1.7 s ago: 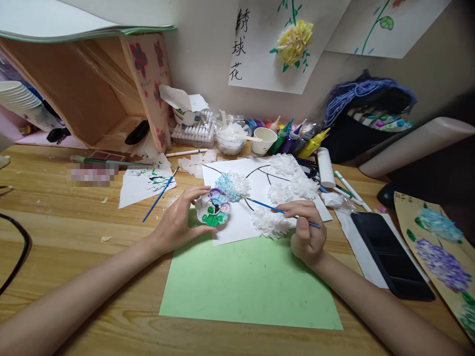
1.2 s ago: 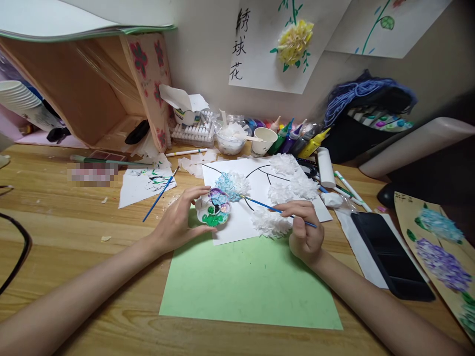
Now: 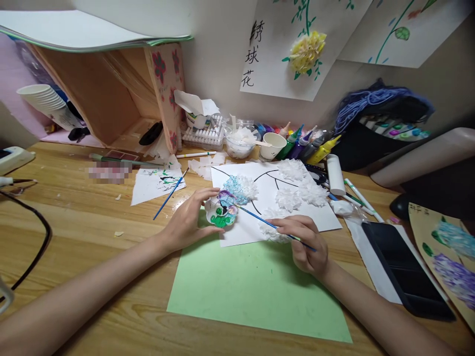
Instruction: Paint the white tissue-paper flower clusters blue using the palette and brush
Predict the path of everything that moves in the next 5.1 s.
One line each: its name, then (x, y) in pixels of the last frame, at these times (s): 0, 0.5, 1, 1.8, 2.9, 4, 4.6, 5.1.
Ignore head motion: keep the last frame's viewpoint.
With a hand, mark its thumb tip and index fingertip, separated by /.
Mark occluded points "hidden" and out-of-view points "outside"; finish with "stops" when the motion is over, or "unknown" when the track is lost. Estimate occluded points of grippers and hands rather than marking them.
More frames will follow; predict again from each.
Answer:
blue paintbrush: (274, 226) (273, 225) (296, 211) (291, 212) (296, 217) (274, 223) (275, 228) (269, 229)
right hand: (294, 239)/(276, 231) (293, 237)/(276, 229) (318, 219)/(299, 216) (308, 216)/(291, 215) (315, 228)/(297, 225) (295, 236)/(277, 229) (296, 241)/(277, 233) (285, 240)/(267, 232)

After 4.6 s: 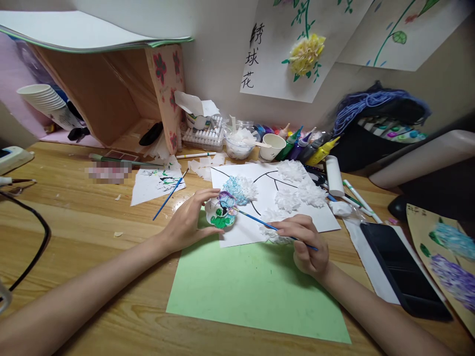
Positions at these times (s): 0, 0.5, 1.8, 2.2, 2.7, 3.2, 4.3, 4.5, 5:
blue paintbrush: (275, 228) (269, 230) (268, 230) (268, 229) (299, 212) (299, 208) (275, 229) stops
right hand: (295, 241)/(277, 234) (285, 241)/(267, 233) (288, 242)/(269, 235) (287, 241)/(268, 233) (322, 223)/(306, 220) (324, 212)/(306, 214) (294, 240)/(276, 234) (289, 241)/(273, 235) (289, 243)/(272, 236)

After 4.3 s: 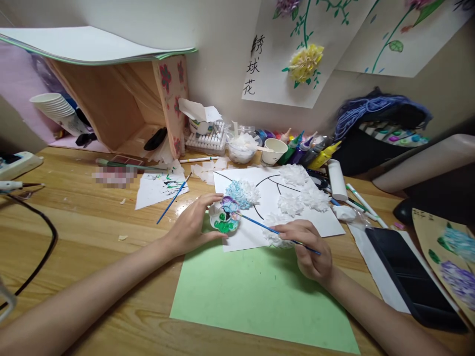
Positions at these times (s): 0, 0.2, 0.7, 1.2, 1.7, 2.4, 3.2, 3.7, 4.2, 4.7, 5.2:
blue paintbrush: (279, 233) (276, 235) (276, 236) (276, 236) (271, 235) (273, 242) (296, 220) (302, 213) (298, 212) (297, 217) (302, 217)
right hand: (298, 245)/(279, 238) (293, 245)/(277, 239) (293, 247)/(276, 240) (291, 248)/(274, 241) (289, 246)/(272, 241) (293, 256)/(270, 245) (313, 230)/(298, 225) (323, 215)/(308, 218) (320, 216)/(306, 218) (315, 220)/(301, 221) (316, 222)/(301, 222)

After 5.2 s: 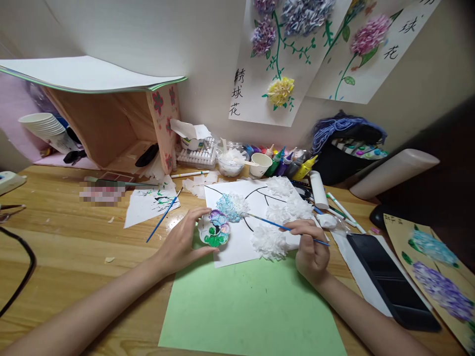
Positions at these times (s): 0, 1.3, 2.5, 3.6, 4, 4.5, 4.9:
blue paintbrush: (286, 228) (264, 240) (264, 240) (283, 220) (287, 222) (282, 221) (265, 238)
right hand: (299, 233)/(287, 233) (279, 251)/(264, 244) (278, 249)/(264, 243) (301, 222)/(286, 224) (302, 225)/(287, 226) (300, 225)/(285, 226) (281, 249)/(267, 242)

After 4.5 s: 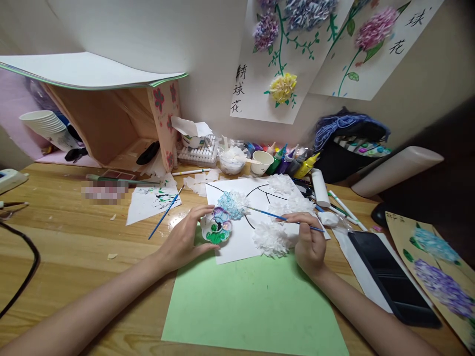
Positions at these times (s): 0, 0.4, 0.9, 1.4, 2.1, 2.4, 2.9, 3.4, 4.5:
blue paintbrush: (284, 219) (267, 236) (265, 236) (268, 240) (257, 251) (261, 255) (263, 255) (265, 253) (264, 247)
right hand: (302, 223)/(287, 223) (283, 247)/(269, 240) (282, 243)/(267, 238) (284, 249)/(269, 244) (270, 263)/(253, 255) (276, 271)/(255, 261) (279, 268)/(259, 260) (281, 265)/(260, 258) (281, 259)/(261, 251)

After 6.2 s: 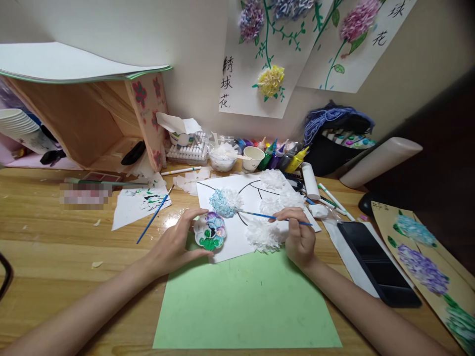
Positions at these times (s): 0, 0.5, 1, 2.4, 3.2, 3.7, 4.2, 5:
blue paintbrush: (274, 218) (274, 218) (273, 236) (255, 246) (283, 213) (280, 212) (281, 218) (260, 236)
right hand: (295, 219)/(280, 221) (294, 220)/(279, 222) (289, 245)/(273, 241) (270, 260)/(251, 253) (302, 214)/(286, 216) (298, 215)/(283, 217) (299, 226)/(283, 225) (276, 245)/(260, 239)

